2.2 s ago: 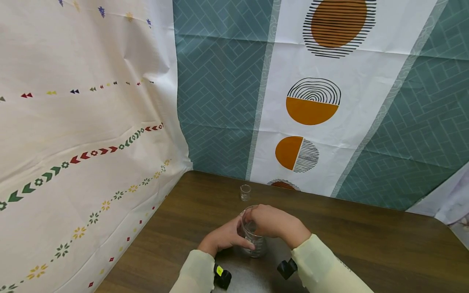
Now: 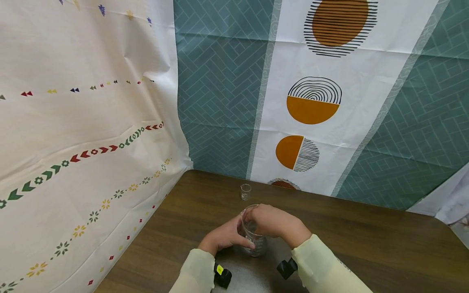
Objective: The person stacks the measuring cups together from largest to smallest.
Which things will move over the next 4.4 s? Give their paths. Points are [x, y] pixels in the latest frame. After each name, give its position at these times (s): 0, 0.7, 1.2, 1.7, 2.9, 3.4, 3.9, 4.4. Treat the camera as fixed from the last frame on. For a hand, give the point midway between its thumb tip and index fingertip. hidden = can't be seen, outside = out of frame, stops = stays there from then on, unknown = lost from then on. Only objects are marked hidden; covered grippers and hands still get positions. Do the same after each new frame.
right hand: [248, 231] [248, 232] [248, 233] [248, 230] [249, 218] [248, 211] [250, 205] [252, 200]

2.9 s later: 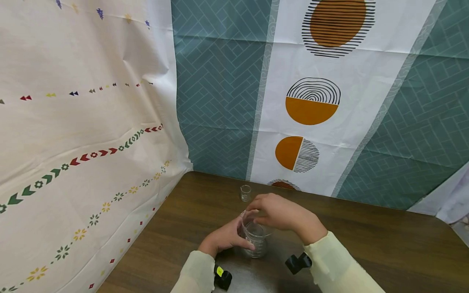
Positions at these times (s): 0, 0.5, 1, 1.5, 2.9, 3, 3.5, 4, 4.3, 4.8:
right hand: [248, 219] [247, 212] [250, 206] [252, 201] [251, 196] [251, 196] [250, 194] [248, 192] stops

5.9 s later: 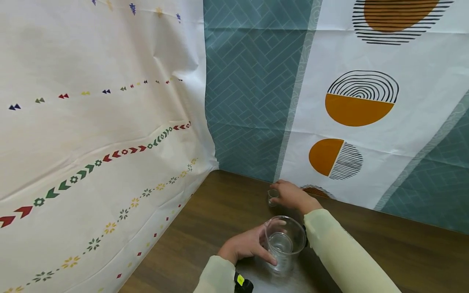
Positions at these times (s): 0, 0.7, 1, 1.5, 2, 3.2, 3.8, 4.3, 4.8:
small clear measuring cup: [273, 196] [275, 198] [276, 198] [281, 197] [288, 197] [292, 201] [292, 202] [293, 203] [292, 206]
right hand: [269, 194] [271, 195] [271, 195] [276, 193] [281, 193] [285, 199] [285, 197] [286, 198] [285, 202]

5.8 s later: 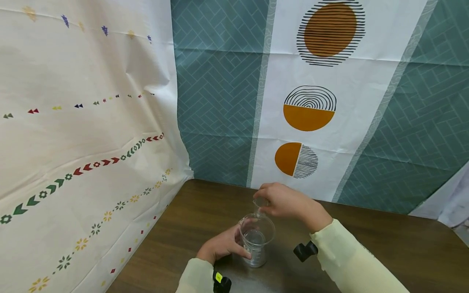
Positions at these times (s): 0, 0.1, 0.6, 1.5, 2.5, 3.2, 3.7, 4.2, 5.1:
small clear measuring cup: [261, 207] [261, 207] [260, 213] [256, 224] [254, 231] [253, 233] [253, 236] [252, 238] [252, 241]
right hand: [254, 207] [254, 208] [255, 214] [252, 225] [248, 231] [249, 236] [249, 238] stops

